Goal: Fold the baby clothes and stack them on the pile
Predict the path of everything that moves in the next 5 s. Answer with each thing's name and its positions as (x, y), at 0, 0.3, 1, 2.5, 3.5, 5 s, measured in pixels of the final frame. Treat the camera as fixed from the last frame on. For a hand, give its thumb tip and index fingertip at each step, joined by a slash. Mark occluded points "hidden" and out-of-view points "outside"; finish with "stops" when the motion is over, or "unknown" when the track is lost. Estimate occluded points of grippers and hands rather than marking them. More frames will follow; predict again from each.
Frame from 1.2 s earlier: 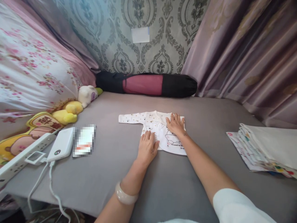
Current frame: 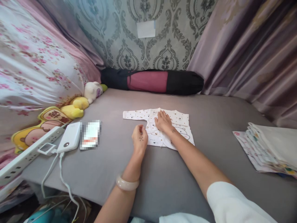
left hand: (143, 128)/(144, 126) (145, 128)/(146, 128) (143, 126)/(143, 125) (130, 100)/(129, 102) unknown

